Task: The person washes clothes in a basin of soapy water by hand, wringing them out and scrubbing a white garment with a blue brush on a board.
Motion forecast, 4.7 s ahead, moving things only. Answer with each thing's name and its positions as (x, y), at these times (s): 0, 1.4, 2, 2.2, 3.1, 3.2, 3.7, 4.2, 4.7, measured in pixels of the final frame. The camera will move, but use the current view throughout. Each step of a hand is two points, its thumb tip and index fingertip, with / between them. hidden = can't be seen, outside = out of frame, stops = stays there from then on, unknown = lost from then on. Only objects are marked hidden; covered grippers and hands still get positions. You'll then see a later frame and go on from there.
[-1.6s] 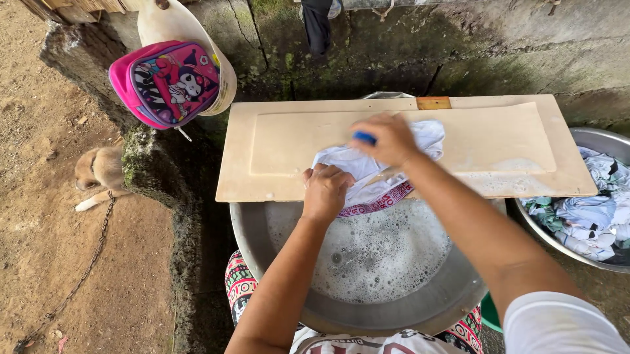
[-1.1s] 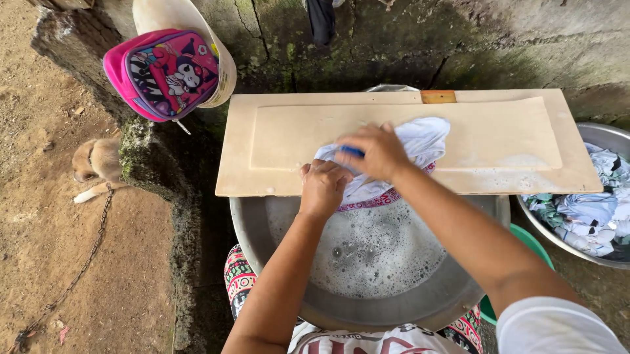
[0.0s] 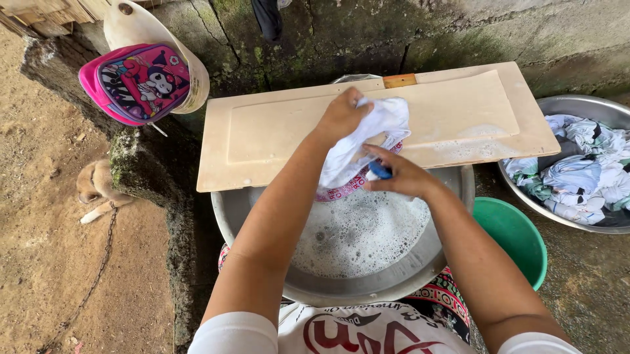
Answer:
white underwear with pink patterned waistband: (364, 143) (358, 137) (356, 131) (370, 128) (345, 135) (359, 132) (356, 133) (367, 134) (410, 116)
blue scrub brush with white bristles: (379, 171) (358, 111) (366, 93) (317, 136) (355, 92) (327, 115) (405, 100) (424, 122) (501, 3)
left hand: (372, 105)/(361, 101) (312, 167)/(306, 164) (311, 171)/(304, 171) (312, 173)/(305, 172) (306, 177)/(298, 175) (307, 178)/(299, 175) (308, 178)/(297, 170) (318, 174)/(319, 169) (332, 135)/(327, 127)
right hand: (369, 189)/(368, 151) (351, 116)/(362, 128) (347, 98)/(357, 108) (318, 136)/(325, 128) (345, 97)/(357, 85) (325, 114)/(333, 117) (399, 109)/(413, 88) (414, 137)/(429, 131) (481, 2)/(493, 2)

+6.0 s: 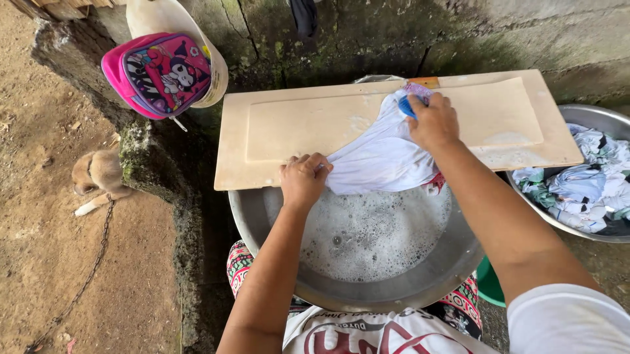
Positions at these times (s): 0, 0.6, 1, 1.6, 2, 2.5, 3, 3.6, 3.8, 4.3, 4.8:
white underwear with pink patterned waistband: (389, 152) (401, 147) (411, 135) (378, 142) (372, 143) (390, 142) (388, 139) (393, 146) (380, 165) (373, 240) (380, 244)
blue scrub brush with white bristles: (412, 105) (444, 165) (505, 91) (422, 113) (410, 108) (360, 143) (350, 152) (363, 133) (425, 108) (444, 121) (461, 133)
left hand: (328, 166)/(326, 166) (343, 150)/(341, 151) (320, 126)/(320, 132) (309, 161)/(302, 161) (321, 162)/(309, 159) (315, 168)/(307, 165) (314, 170)/(306, 171) (324, 188)/(317, 186) (339, 221)/(334, 213) (330, 245)/(327, 228) (340, 268)/(346, 235)
right hand: (411, 117)/(416, 94) (439, 164)/(447, 163) (501, 85)/(493, 77) (416, 122)/(416, 108) (407, 126)/(400, 105) (362, 156)/(355, 136) (358, 165)/(346, 144) (364, 148)/(350, 131) (419, 126)/(417, 102) (439, 143)/(420, 125) (386, 211)/(382, 190)

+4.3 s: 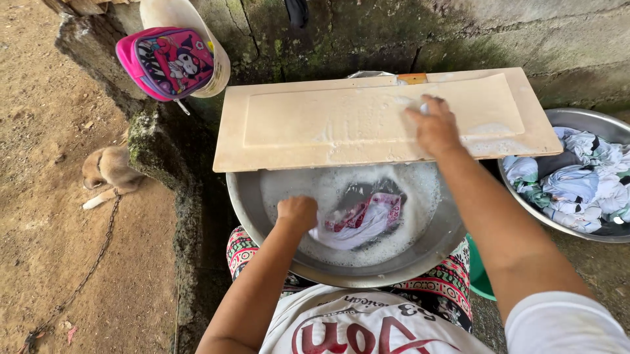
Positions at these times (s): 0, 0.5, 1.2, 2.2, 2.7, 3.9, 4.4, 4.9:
white underwear with pink patterned waistband: (359, 220) (367, 227) (356, 206) (384, 173) (391, 167) outside (570, 136) (570, 136)
blue scrub brush with white bristles: (423, 108) (438, 118) (438, 118) (438, 118) (438, 118) (438, 118) (438, 118) (434, 113)
left hand: (319, 226)/(317, 212) (330, 251)/(337, 222) (346, 220)/(346, 210) (397, 167)/(396, 146) (402, 152)/(397, 146) (524, 116)/(517, 116) (459, 137)/(458, 117) (437, 139)/(438, 113)
right hand: (420, 130)/(403, 114) (371, 192)/(367, 173) (377, 200)/(367, 192) (373, 180)/(369, 172) (366, 182)/(374, 167) outside (461, 120)/(459, 111) (433, 141)/(441, 117)

